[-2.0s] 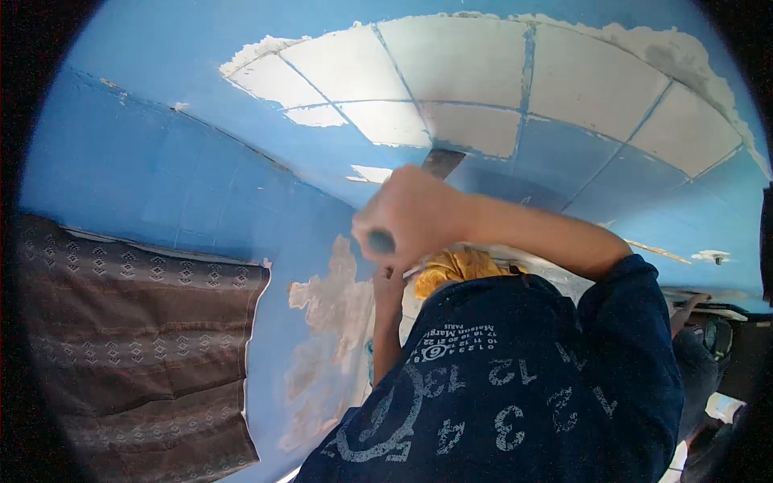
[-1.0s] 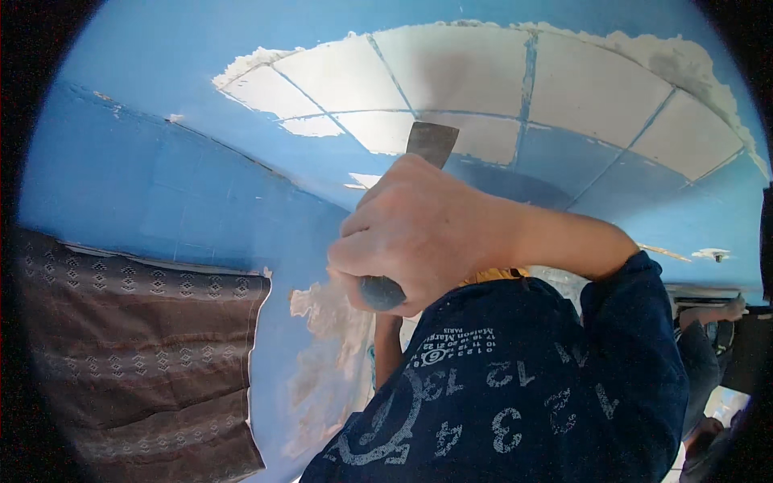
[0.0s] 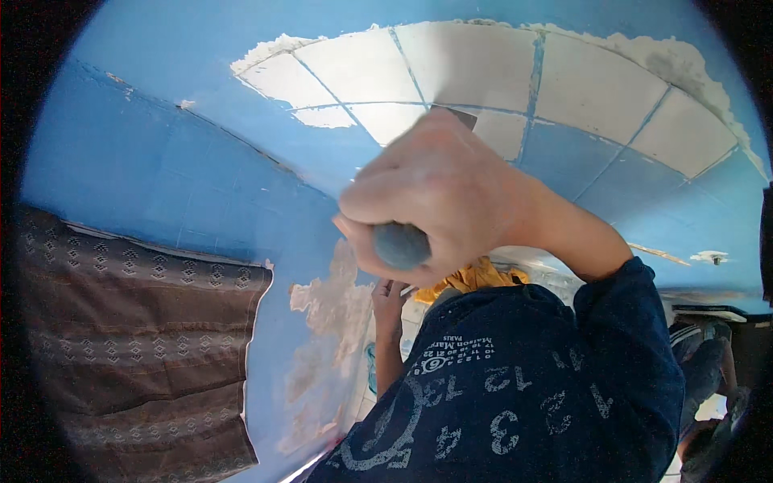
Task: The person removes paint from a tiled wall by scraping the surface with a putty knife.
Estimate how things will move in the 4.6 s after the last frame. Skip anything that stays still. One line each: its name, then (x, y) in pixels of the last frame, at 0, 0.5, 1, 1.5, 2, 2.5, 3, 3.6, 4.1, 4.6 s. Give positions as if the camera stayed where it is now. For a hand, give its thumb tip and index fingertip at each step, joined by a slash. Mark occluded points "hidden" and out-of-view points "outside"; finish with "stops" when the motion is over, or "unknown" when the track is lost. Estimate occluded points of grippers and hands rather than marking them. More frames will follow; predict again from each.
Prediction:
putty knife with green and black handle: (435, 161) (492, 179) (474, 199) (459, 262) (449, 247) (479, 251) (537, 234) (559, 221) (543, 213) (533, 210)
left hand: (402, 276)/(405, 269) (411, 273)/(415, 269) (411, 269)/(413, 258) (446, 247)/(457, 244) (442, 228)/(460, 230) (470, 239)/(482, 228) (544, 214)/(498, 182) (560, 205)/(516, 167) (551, 202)/(507, 165) (541, 198)/(502, 164)
right hand: (364, 251)/(380, 240) (428, 267)/(458, 255) (422, 300)/(429, 290) (424, 342)/(436, 327) (448, 287)/(450, 299) (496, 257)/(463, 283) (550, 244)/(534, 252) (574, 232)/(566, 221) (564, 228)/(555, 220) (550, 225)/(544, 212)

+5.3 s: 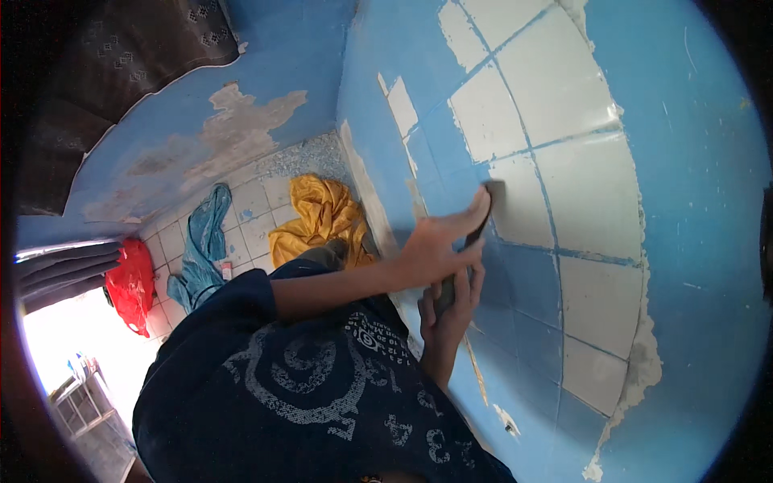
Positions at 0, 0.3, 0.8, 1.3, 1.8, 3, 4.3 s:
putty knife with green and black handle: (465, 248) (469, 245) (481, 280) (471, 239) (476, 270) (472, 267) (466, 254)
left hand: (480, 253)/(486, 202) (486, 250)/(490, 200) (495, 268)/(501, 215) (488, 240)/(491, 189) (488, 256)/(496, 205) (487, 257)/(495, 203) (481, 244)/(487, 190)
right hand: (462, 277)/(464, 265) (471, 274)/(471, 262) (479, 290)/(482, 275) (471, 269)/(474, 256) (474, 279)/(474, 267) (471, 277)/(474, 265) (466, 265)/(469, 253)

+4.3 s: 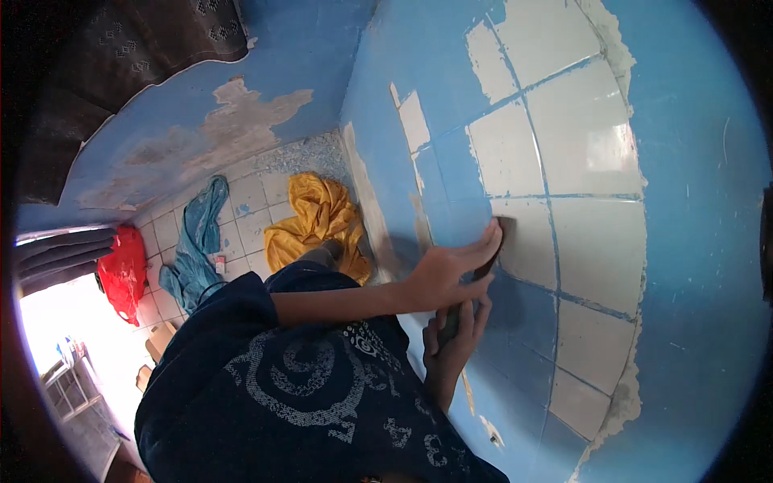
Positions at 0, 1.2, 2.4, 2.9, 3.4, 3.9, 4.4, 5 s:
putty knife with green and black handle: (471, 281) (482, 279) (480, 304) (465, 267) (468, 308) (469, 299) stops
left hand: (487, 273)/(498, 222) (498, 273)/(511, 216) (490, 293)/(504, 239) (482, 273)/(491, 222) (482, 306)/(499, 258) (481, 307)/(499, 261) (489, 293)/(503, 243) (486, 288)/(497, 238)
right hand: (469, 292)/(473, 279) (482, 294)/(479, 283) (471, 312)/(474, 300) (437, 295)/(451, 281) (459, 325)/(470, 313) (453, 321)/(460, 310) (464, 314)/(470, 300) (467, 310)/(469, 298)

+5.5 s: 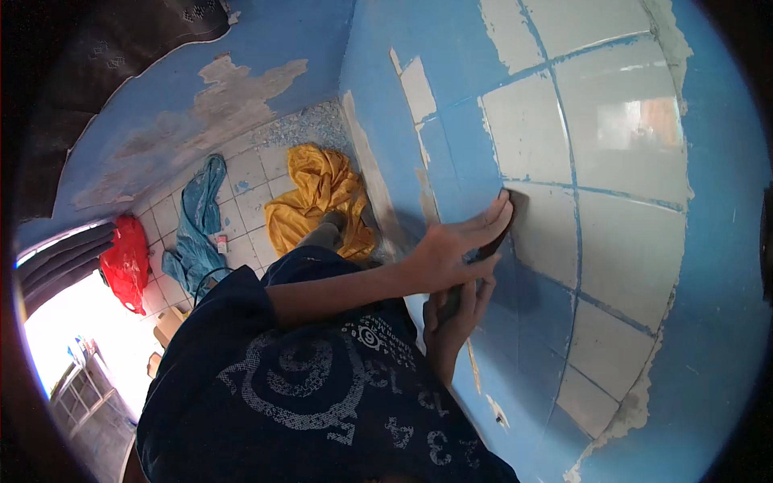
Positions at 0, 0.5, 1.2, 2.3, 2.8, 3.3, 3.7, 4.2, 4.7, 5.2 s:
putty knife with green and black handle: (479, 257) (481, 303) (486, 313) (486, 279) (483, 291) (485, 280) (481, 248) (488, 218) (477, 249) (389, 279)
left hand: (494, 263)/(506, 207) (495, 304)/(512, 252) (496, 319)/(512, 267) (499, 287)/(514, 238) (494, 284)/(512, 239) (502, 277)/(519, 228) (498, 247)/(514, 189) (502, 228)/(506, 173) (489, 248)/(504, 194) (391, 237)/(398, 223)
right hand: (468, 279)/(477, 264) (470, 313)/(483, 299) (480, 329)/(485, 315) (480, 298)/(480, 280) (472, 304)/(484, 287) (489, 295)/(485, 281) (481, 268)/(477, 259) (488, 243)/(481, 233) (470, 265)/(474, 249) (382, 304)/(393, 283)

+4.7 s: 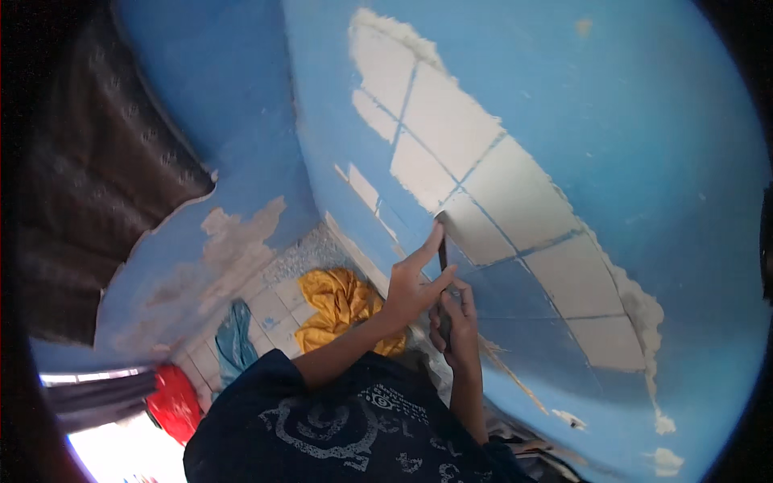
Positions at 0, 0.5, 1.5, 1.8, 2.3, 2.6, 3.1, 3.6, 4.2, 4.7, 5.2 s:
putty knife with green and black handle: (444, 277) (400, 338) (363, 343) (372, 250) (392, 222) (385, 212) (383, 197) (378, 217) (378, 210) (360, 211) (350, 218)
left hand: (451, 271)/(440, 226) (388, 304)/(391, 292) (347, 312)/(342, 297) (376, 232)/(361, 197) (402, 209)/(393, 170) (392, 195)/(381, 156) (389, 183)/(383, 148) (386, 204)/(381, 167) (388, 195)/(386, 162) (361, 193)/(361, 179) (348, 210)/(369, 223)
right hand: (446, 292)/(446, 280) (402, 359)/(406, 341) (364, 355)/(363, 340) (367, 278)/(371, 261) (394, 245)/(396, 228) (382, 233)/(384, 220) (383, 218)/(384, 203) (372, 241)/(379, 224) (375, 234)/(378, 220) (351, 238)/(370, 204) (292, 254)/(313, 258)

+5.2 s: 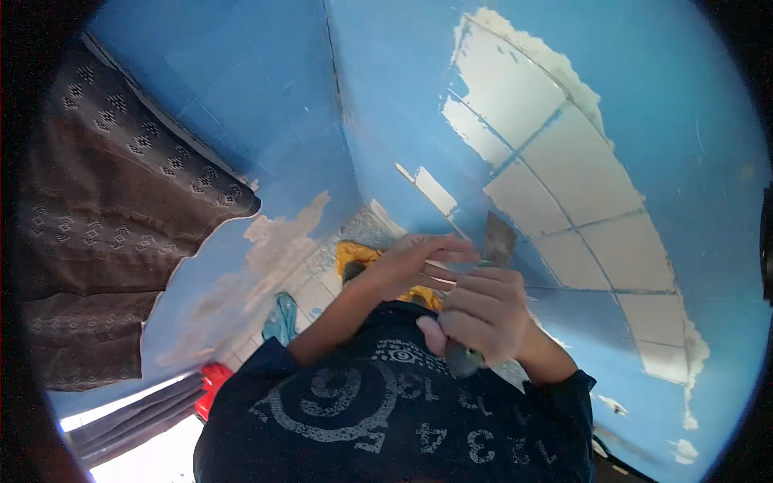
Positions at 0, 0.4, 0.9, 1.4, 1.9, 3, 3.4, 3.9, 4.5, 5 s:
putty knife with green and black handle: (487, 275) (465, 214) (456, 203) (459, 216) (456, 208) (453, 199) (467, 214) (428, 211) (465, 216) (461, 218)
left hand: (446, 235)/(462, 242) (391, 206)/(406, 211) (377, 193)/(393, 200) (372, 195)/(389, 203) (376, 194)/(392, 203) (368, 197)/(385, 207) (372, 198)/(387, 203) (428, 222)/(450, 190) (464, 253)/(467, 236) (443, 234)/(455, 229)
right hand: (424, 318)/(449, 320) (403, 247)/(421, 250) (392, 225)/(419, 246) (404, 229)/(421, 242) (401, 227)/(423, 251) (405, 229)/(424, 235) (397, 247)/(411, 250) (356, 248)/(391, 246) (353, 256)/(387, 270) (358, 258)/(380, 265)

